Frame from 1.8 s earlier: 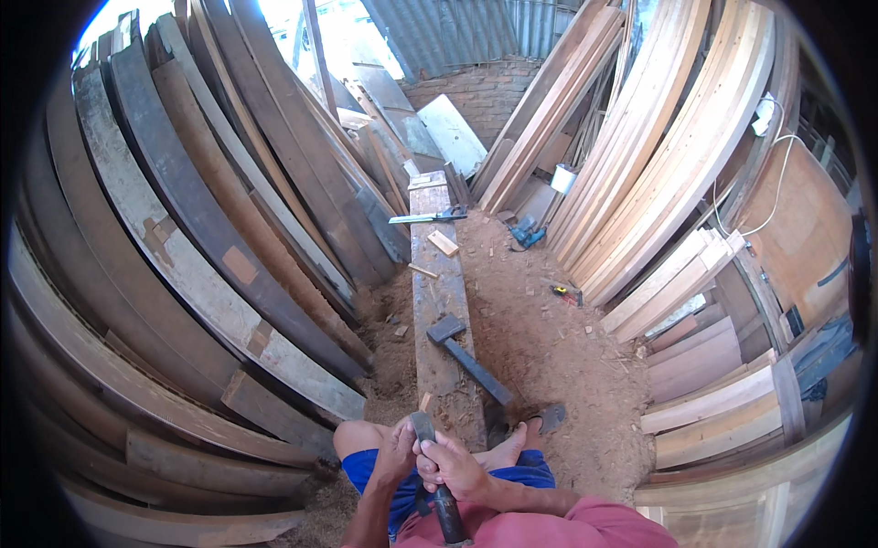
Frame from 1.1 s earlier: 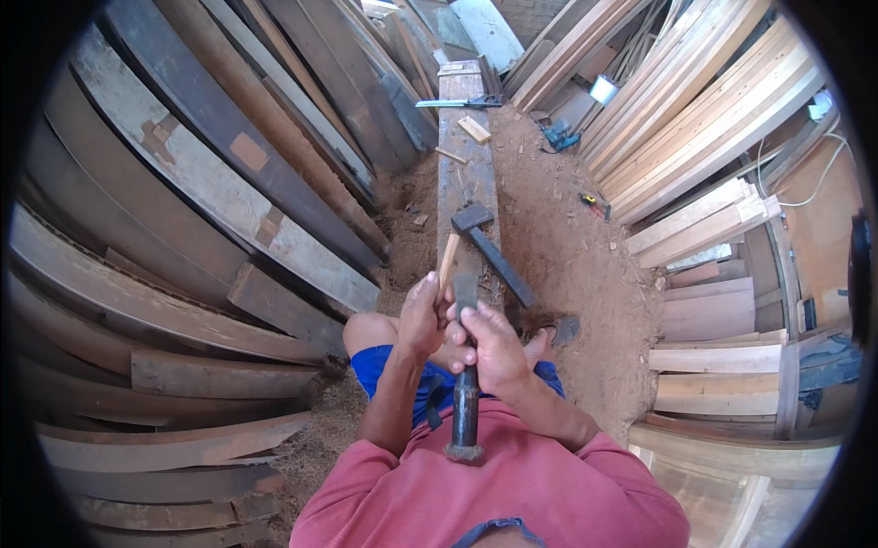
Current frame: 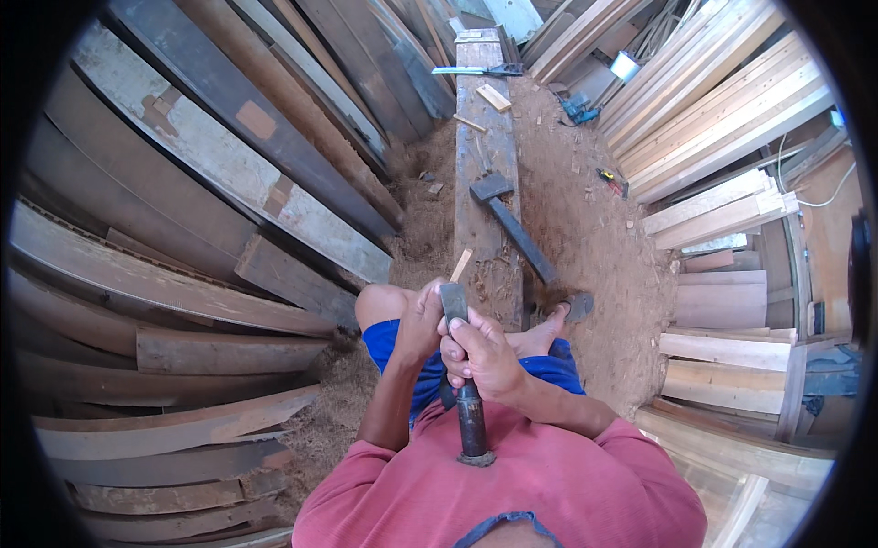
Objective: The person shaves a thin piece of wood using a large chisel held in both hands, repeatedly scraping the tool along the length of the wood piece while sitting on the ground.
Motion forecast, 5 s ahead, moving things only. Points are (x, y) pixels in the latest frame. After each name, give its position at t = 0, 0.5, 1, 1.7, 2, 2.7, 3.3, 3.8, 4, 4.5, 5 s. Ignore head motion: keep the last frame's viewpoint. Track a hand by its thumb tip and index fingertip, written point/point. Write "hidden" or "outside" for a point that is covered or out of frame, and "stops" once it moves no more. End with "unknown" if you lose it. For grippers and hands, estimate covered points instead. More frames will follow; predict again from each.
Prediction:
large chisel with black handle: (465, 373) (498, 344) (478, 374) (509, 326) (463, 368) (490, 345) (515, 338) (511, 328) (503, 332) (460, 370) (474, 373)
thin wooden stick: (456, 274) (445, 292) (455, 306) (471, 312) (454, 268) (442, 294) (447, 335) (471, 320) (460, 304) (458, 269) (461, 280)
left hand: (439, 283)/(455, 300) (433, 296)/(448, 311) (437, 320)/(445, 339) (456, 311)/(477, 333) (433, 278)/(451, 296) (428, 296)/(449, 318) (435, 347)/(444, 363) (460, 311)/(481, 330) (448, 302)/(467, 317) (443, 274)/(455, 288) (448, 300)/(464, 316)
right hand: (455, 321)/(443, 329) (500, 290)/(491, 295) (477, 325)/(468, 333) (504, 276)/(495, 276) (455, 312)/(445, 316) (490, 294)/(481, 294) (509, 292)/(501, 296) (498, 290)/(495, 297) (499, 292)/(490, 291) (453, 316)/(442, 320) (467, 323)/(455, 332)

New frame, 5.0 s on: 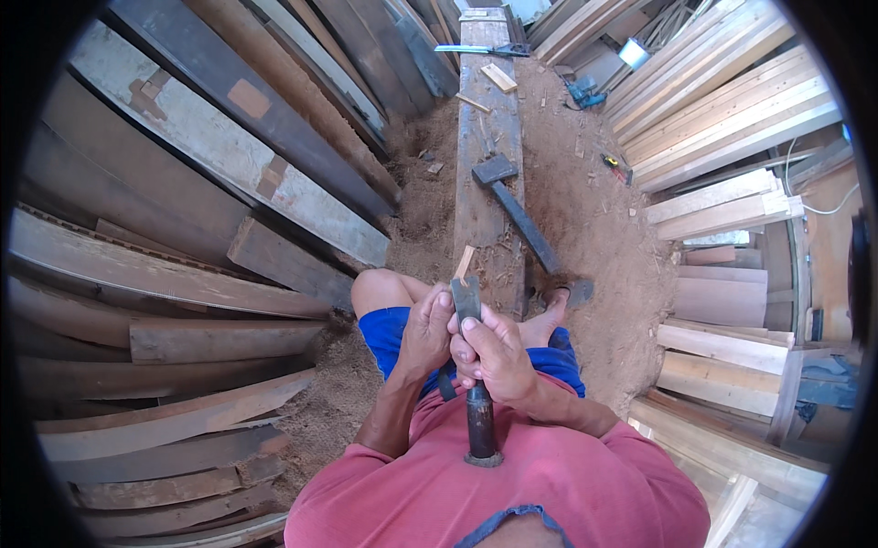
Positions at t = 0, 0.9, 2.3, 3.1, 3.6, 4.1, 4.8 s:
large chisel with black handle: (475, 373) (481, 373) (461, 374) (508, 326) (508, 319) (463, 366) (507, 314)
thin wooden stick: (461, 271) (454, 294) (454, 264) (466, 322) (459, 284) (453, 267) (463, 309)
left hand: (447, 293)/(464, 309) (442, 311)/(451, 320) (437, 281)/(448, 294) (452, 321)/(475, 341) (449, 286)/(466, 298) (441, 270)/(453, 285) (452, 302)/(476, 332)
right hand: (467, 320)/(455, 328) (478, 321)/(464, 327) (450, 322)/(439, 326) (479, 304)/(475, 308) (502, 286)/(494, 277) (455, 312)/(443, 318) (478, 292)/(472, 289)

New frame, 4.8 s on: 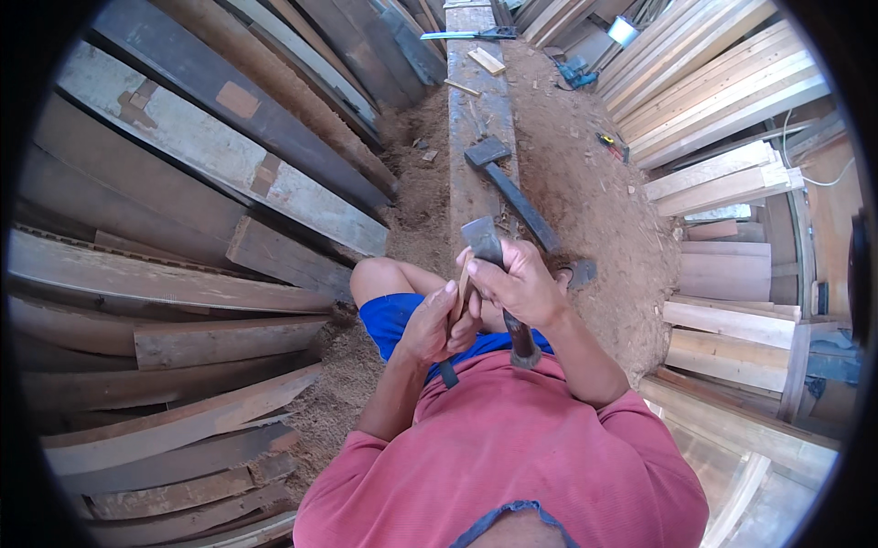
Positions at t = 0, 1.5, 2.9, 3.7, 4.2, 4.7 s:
large chisel with black handle: (505, 293) (522, 346) (487, 347) (504, 297) (481, 349) (515, 291)
thin wooden stick: (461, 290) (483, 334) (458, 305) (468, 263) (456, 275) (476, 279)
left hand: (449, 284)/(475, 314) (467, 340)/(464, 350) (442, 320)/(446, 329) (455, 276)/(470, 292) (442, 291)/(449, 302) (458, 299)/(470, 309)
right hand: (474, 272)/(468, 269) (534, 291)/(517, 295) (493, 289)/(482, 295) (507, 243)/(499, 240) (477, 300)/(465, 305) (495, 249)/(496, 244)

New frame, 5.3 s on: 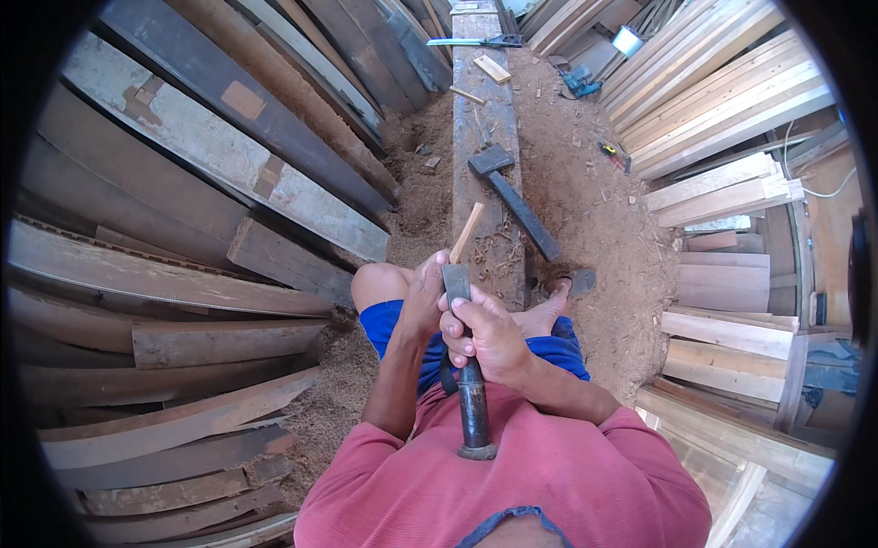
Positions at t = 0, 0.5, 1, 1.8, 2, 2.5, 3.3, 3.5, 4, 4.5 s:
large chisel with black handle: (466, 359) (510, 346) (486, 325) (524, 347) (458, 354) (521, 341) (517, 352) (501, 324) (472, 361) (507, 306)
thin wooden stick: (462, 240) (484, 337) (445, 243) (449, 312) (450, 232) (442, 311) (471, 327) (453, 280) (463, 257) (468, 296)
left hand: (438, 252)/(454, 275) (460, 320)/(466, 337) (430, 254)/(449, 271) (432, 326)/(443, 345) (433, 261)/(447, 268) (433, 324)/(443, 342) (448, 333)/(459, 358) (436, 292)/(452, 313) (440, 284)/(460, 302) (451, 304)/(470, 329)
right hand: (457, 300)/(444, 304) (507, 294)/(491, 298) (484, 275)/(469, 271) (535, 305)/(519, 310) (455, 296)/(446, 302) (523, 299)/(512, 302) (530, 314)/(512, 319) (503, 267)/(494, 275) (460, 313)/(452, 322) (488, 269)/(479, 268)

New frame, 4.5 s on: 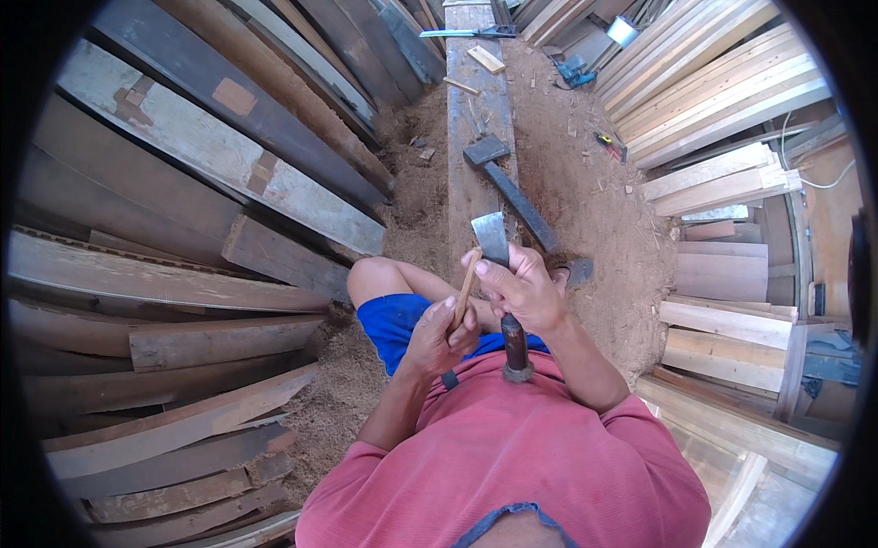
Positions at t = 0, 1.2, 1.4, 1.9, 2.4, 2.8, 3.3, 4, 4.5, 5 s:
large chisel with black handle: (505, 299) (467, 360) (523, 344) (469, 355) (547, 336) (471, 339) (533, 320) (490, 313) (555, 338) (524, 294)
thin wooden stick: (465, 289) (450, 241) (480, 334) (457, 248) (472, 334) (454, 232) (441, 311) (454, 277) (454, 333) (474, 297)
left hand: (448, 298)/(468, 323) (429, 263)/(449, 282) (465, 339)/(469, 361) (440, 269)/(457, 278) (457, 341)/(462, 359) (428, 245)/(448, 262) (430, 319)/(439, 328) (444, 271)/(463, 285) (440, 339)/(451, 358) (461, 293)/(478, 315)
right hand: (485, 261)/(475, 260) (451, 309)/(441, 319) (537, 298)/(518, 304) (456, 300)/(446, 310) (565, 284)/(553, 289) (462, 282)/(452, 288) (529, 275)/(520, 278) (505, 253)/(488, 253) (572, 291)/(557, 292) (501, 258)/(500, 259)

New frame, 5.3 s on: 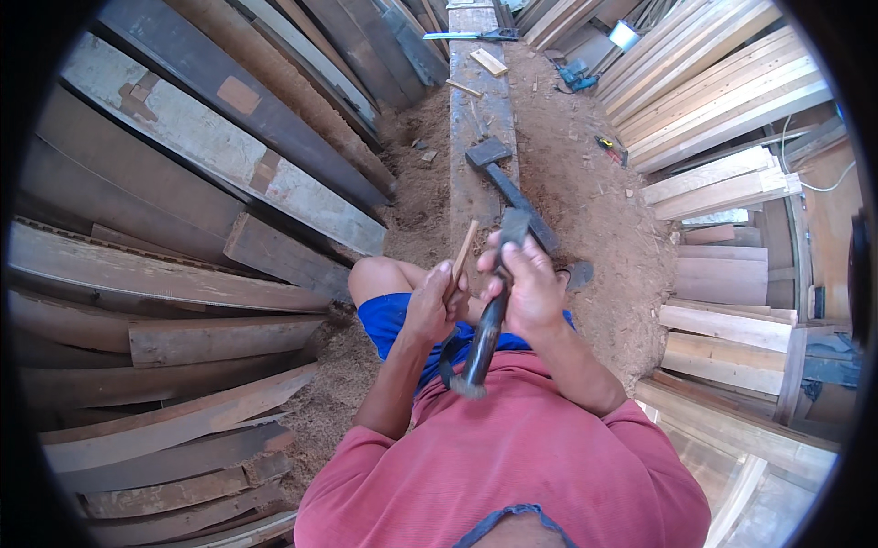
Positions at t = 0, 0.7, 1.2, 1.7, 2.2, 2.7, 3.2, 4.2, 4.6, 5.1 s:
large chisel with black handle: (495, 301) (519, 339) (476, 348) (547, 333) (476, 356) (530, 331) (513, 305) (522, 303) (542, 278) (517, 292)
thin wooden stick: (460, 263) (483, 329) (462, 247) (452, 321) (464, 248) (459, 315) (481, 271) (472, 270) (491, 288) (468, 262)
left hand: (445, 262)/(462, 284) (469, 333)/(466, 347) (441, 278)/(450, 284) (440, 326)/(458, 346) (446, 271)/(463, 287) (446, 319)/(465, 341) (465, 276)/(483, 295) (473, 283)/(469, 281) (469, 289)/(491, 308) (455, 259)/(477, 281)
right hand: (507, 246)/(494, 242) (525, 279)/(511, 285) (462, 288)/(452, 294) (565, 274)/(553, 279) (464, 301)/(452, 310) (540, 272)/(529, 275) (526, 245)/(509, 241) (507, 274)/(500, 269) (524, 257)/(519, 253) (530, 240)/(515, 234)

